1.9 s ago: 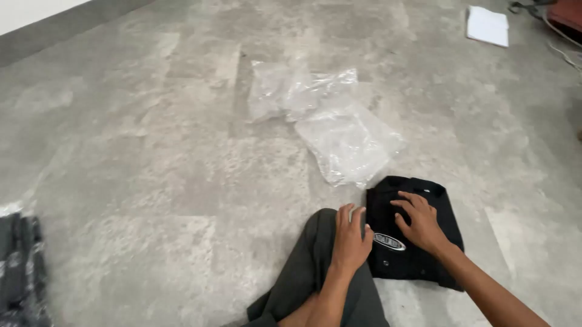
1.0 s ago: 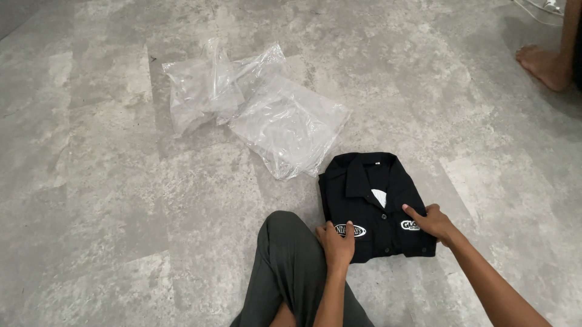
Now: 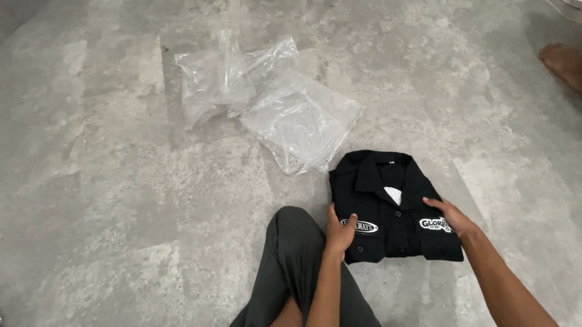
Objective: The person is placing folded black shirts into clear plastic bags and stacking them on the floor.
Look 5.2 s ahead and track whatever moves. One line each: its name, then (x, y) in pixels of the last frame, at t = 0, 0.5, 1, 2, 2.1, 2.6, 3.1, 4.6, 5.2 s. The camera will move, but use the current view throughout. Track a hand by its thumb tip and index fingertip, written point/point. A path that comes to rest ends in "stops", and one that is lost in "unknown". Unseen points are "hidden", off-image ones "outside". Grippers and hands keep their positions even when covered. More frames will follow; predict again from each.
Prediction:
folded black shirt with white logos: (392, 208) (346, 186) (167, 258) (172, 265) stops
clear plastic bag: (214, 82) (214, 82) (214, 82) (214, 82) (214, 82) (211, 106) (208, 185) (203, 262) (208, 264)
left hand: (357, 214)/(335, 202) (299, 201)/(286, 186) (135, 295)/(120, 289) (183, 196)/(171, 181) (199, 169)/(186, 154) (184, 129)/(174, 135) (179, 223)/(150, 216) outside (93, 308)/(99, 314)
right hand: (423, 200)/(418, 197) (378, 169)/(379, 150) (171, 234)/(171, 211) (240, 118)/(245, 107) (250, 97)/(253, 87) (233, 109)/(232, 109) (244, 167)/(247, 178) (234, 225)/(239, 230) (185, 198)/(195, 196)

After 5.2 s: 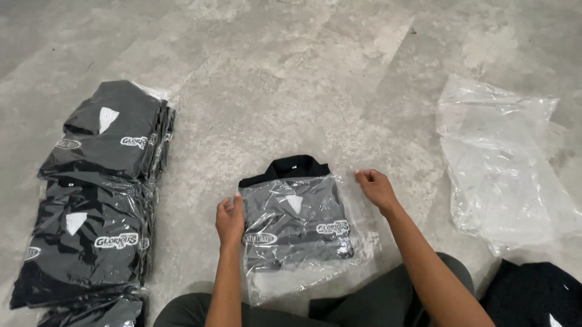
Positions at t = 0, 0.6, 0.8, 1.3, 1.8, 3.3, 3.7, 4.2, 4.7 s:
folded black shirt with white logos: (294, 213) (294, 213) (294, 213) (294, 213) (294, 213) (328, 189) (342, 184) (351, 200) (356, 204)
clear plastic bag: (305, 232) (305, 230) (301, 224) (325, 216) (294, 213) (238, 225) (233, 228) (229, 223) (231, 205)
left hand: (238, 195)/(229, 200) (230, 190)/(232, 191) (235, 183)/(244, 186) (306, 267)/(306, 269) (267, 270)/(263, 261) (269, 243)/(251, 227) (264, 245)/(249, 232) (264, 247)/(244, 230) (292, 216)/(277, 200)
right hand: (355, 172)/(357, 176) (372, 174)/(374, 175) (347, 233)/(345, 251) (346, 185)/(320, 174) (348, 229)/(341, 217) (351, 174)/(353, 164) (379, 196)/(373, 195) (389, 203)/(397, 208) (384, 219)/(392, 208)

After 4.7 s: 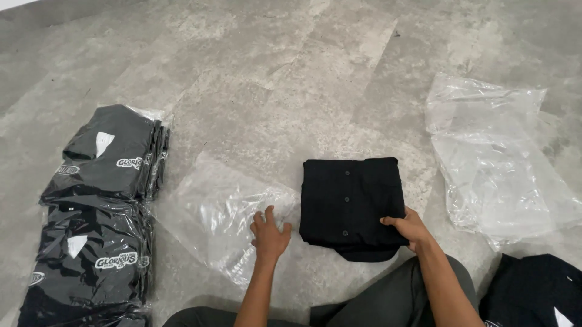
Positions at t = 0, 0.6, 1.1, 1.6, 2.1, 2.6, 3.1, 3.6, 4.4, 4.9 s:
folded black shirt with white logos: (352, 206) (349, 210) (334, 216) (337, 213) (339, 212) (346, 209) (329, 229) (295, 239) (292, 241) (303, 238)
clear plastic bag: (227, 216) (228, 239) (228, 240) (230, 238) (218, 224) (234, 210) (238, 207) (230, 205) (226, 209) (234, 208)
left hand: (287, 223)/(272, 208) (319, 224)/(302, 220) (321, 227)/(302, 222) (296, 224)/(294, 219) (249, 247)/(251, 240) (252, 249)/(245, 243) (273, 244)/(254, 228) (253, 236)/(261, 233) (282, 254)/(269, 255) (250, 242)/(244, 230)
right hand: (380, 220)/(388, 208) (381, 215)/(381, 196) (317, 239)/(334, 204) (336, 245)/(338, 202) (350, 240)/(341, 196) (350, 220)/(358, 185) (335, 248)/(333, 240) (300, 256)/(304, 237) (279, 253)/(304, 231) (291, 253)/(315, 227)

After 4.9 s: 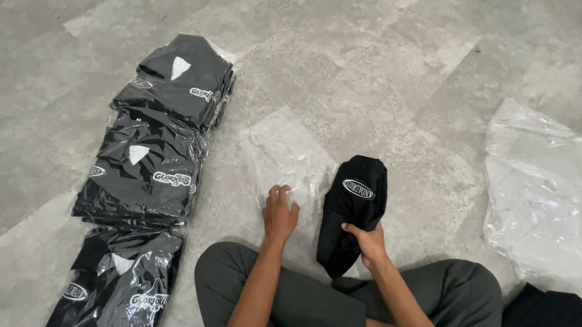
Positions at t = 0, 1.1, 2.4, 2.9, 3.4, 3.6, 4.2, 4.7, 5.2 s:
folded black shirt with white logos: (352, 213) (336, 236) (336, 204) (332, 201) (319, 197) (315, 191) (329, 214) (320, 174) (327, 183)
clear plastic bag: (286, 168) (289, 163) (288, 151) (288, 159) (284, 162) (284, 161) (307, 163) (319, 159) (318, 157)
left hand: (294, 204)/(290, 191) (288, 176)/(290, 177) (311, 194)/(312, 194) (312, 212)/(277, 209) (289, 209)/(277, 205) (295, 215)/(280, 204) (300, 212)/(287, 206) (291, 211)/(295, 208) (291, 203)/(291, 204)
right hand: (337, 224)/(361, 208) (356, 255)/(337, 221) (349, 222)/(350, 206) (342, 223)/(343, 200) (328, 208)/(330, 197) (319, 197)/(324, 188) (331, 218)/(336, 208) (316, 181)/(324, 175) (329, 189)/(337, 178)

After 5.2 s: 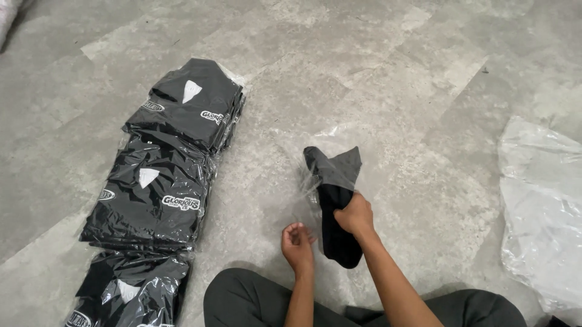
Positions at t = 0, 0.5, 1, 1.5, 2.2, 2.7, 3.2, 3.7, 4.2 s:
folded black shirt with white logos: (336, 204) (322, 180) (296, 165) (302, 167) (299, 165) (294, 158) (334, 179) (334, 177) (334, 173)
clear plastic bag: (327, 177) (310, 168) (293, 167) (299, 170) (299, 169) (294, 165) (334, 186) (334, 183) (334, 181)
left hand: (299, 225)/(300, 225) (310, 233)/(313, 234) (305, 230)/(308, 231) (298, 235)/(302, 235) (302, 232)/(295, 236) (301, 231)/(290, 232) (308, 238)/(291, 247) (296, 231)/(296, 222) (300, 235)/(303, 229)
right hand: (339, 211)/(347, 199) (327, 197)/(336, 186) (287, 183)/(323, 141) (294, 201)/(308, 169) (281, 202)/(293, 165) (273, 189)/(286, 151) (324, 208)/(334, 187) (317, 216)/(309, 196) (328, 219)/(315, 200)

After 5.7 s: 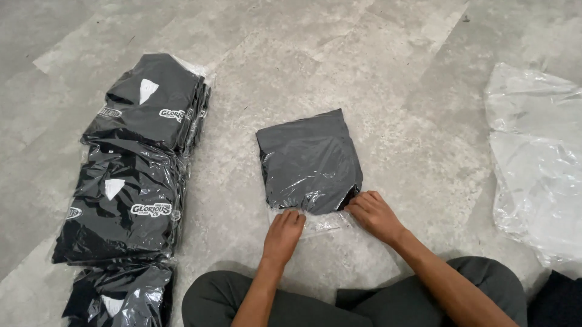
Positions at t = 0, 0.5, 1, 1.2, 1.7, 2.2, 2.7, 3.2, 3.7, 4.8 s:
folded black shirt with white logos: (309, 162) (310, 165) (309, 166) (310, 166) (309, 166) (308, 165) (308, 163) (308, 162) (308, 161) (315, 174)
left hand: (297, 224)/(300, 224) (310, 243)/(305, 223) (310, 238)/(308, 226) (317, 246)/(310, 226) (320, 238)/(309, 227) (300, 222)/(302, 222) (295, 209)/(287, 202) (295, 207)/(282, 208) (279, 210)/(266, 199) (249, 199)/(249, 196)
right hand: (347, 210)/(347, 211) (348, 217)/(350, 218) (344, 237)/(344, 221) (347, 227)/(348, 223) (347, 220)/(349, 218) (349, 217)/(350, 214) (350, 204)/(350, 202) (358, 196)/(359, 192) (360, 194)/(366, 186) (381, 183)/(378, 171)

